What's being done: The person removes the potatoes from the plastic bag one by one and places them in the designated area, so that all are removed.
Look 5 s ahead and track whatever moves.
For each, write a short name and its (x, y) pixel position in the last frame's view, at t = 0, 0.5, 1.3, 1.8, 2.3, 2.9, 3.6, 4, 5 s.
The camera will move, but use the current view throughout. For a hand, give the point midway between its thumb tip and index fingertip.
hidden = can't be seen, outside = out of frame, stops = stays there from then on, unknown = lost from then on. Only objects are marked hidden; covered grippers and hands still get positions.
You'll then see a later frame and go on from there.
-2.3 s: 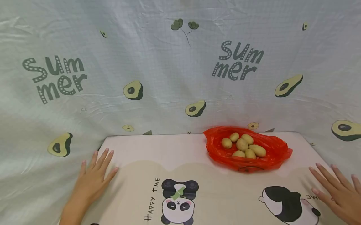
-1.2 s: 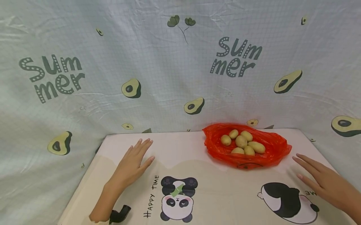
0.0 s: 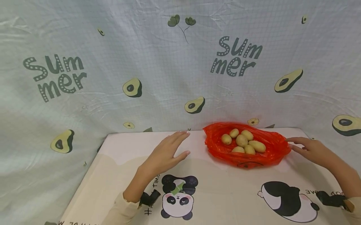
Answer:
left hand: (187, 144) (196, 145) (217, 142) (231, 139) (235, 135) (238, 141) (241, 146) (241, 143) (240, 151)
right hand: (284, 146) (277, 142) (272, 144) (274, 145) (275, 145) (278, 142) (277, 142) (277, 144) (275, 146)

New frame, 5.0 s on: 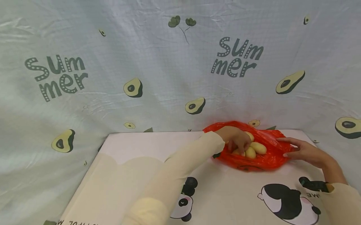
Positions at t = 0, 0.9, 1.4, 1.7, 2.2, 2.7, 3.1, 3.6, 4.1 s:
small yellow potato: (239, 152) (234, 146) (231, 133) (226, 133) (219, 131) (206, 135) (196, 137) (186, 139) (177, 141)
left hand: (241, 153) (237, 145) (233, 136) (229, 135) (223, 133) (210, 137) (199, 137) (189, 141) (180, 141)

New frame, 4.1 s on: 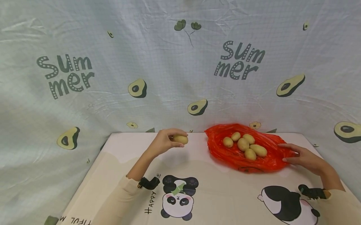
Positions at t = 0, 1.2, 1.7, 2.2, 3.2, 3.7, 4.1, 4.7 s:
small yellow potato: (180, 140) (165, 143) (161, 144) (157, 143) (157, 140) (157, 137) (157, 138) (158, 143)
left hand: (183, 141) (167, 144) (163, 145) (159, 142) (157, 139) (159, 136) (158, 137) (157, 141)

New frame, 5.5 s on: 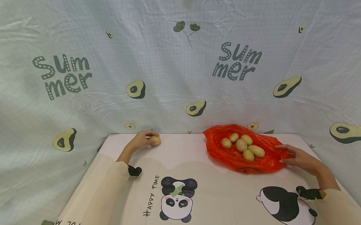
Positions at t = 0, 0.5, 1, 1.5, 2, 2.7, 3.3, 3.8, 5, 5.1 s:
left hand: (155, 138) (160, 132) (170, 132) (177, 133) (183, 134) (194, 135) (204, 134) (210, 133) (227, 132) (228, 133)

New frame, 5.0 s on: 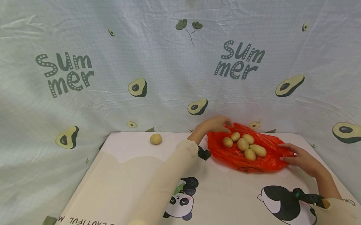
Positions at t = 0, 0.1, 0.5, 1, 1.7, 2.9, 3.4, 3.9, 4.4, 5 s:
small yellow potato: (228, 142) (228, 142) (228, 142) (228, 143) (230, 142) (237, 132) (233, 134) (224, 135) (219, 136) (211, 138)
left hand: (229, 131) (229, 132) (231, 137) (229, 144) (228, 145) (239, 137) (235, 139) (228, 138) (222, 140) (215, 141)

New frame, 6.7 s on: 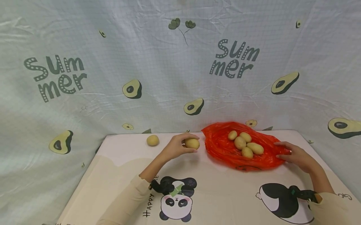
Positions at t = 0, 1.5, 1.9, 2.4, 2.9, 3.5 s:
small yellow potato: (192, 144) (179, 144) (177, 143) (175, 145) (174, 144) (172, 137)
left hand: (195, 145) (182, 145) (180, 145) (178, 146) (177, 146) (174, 138)

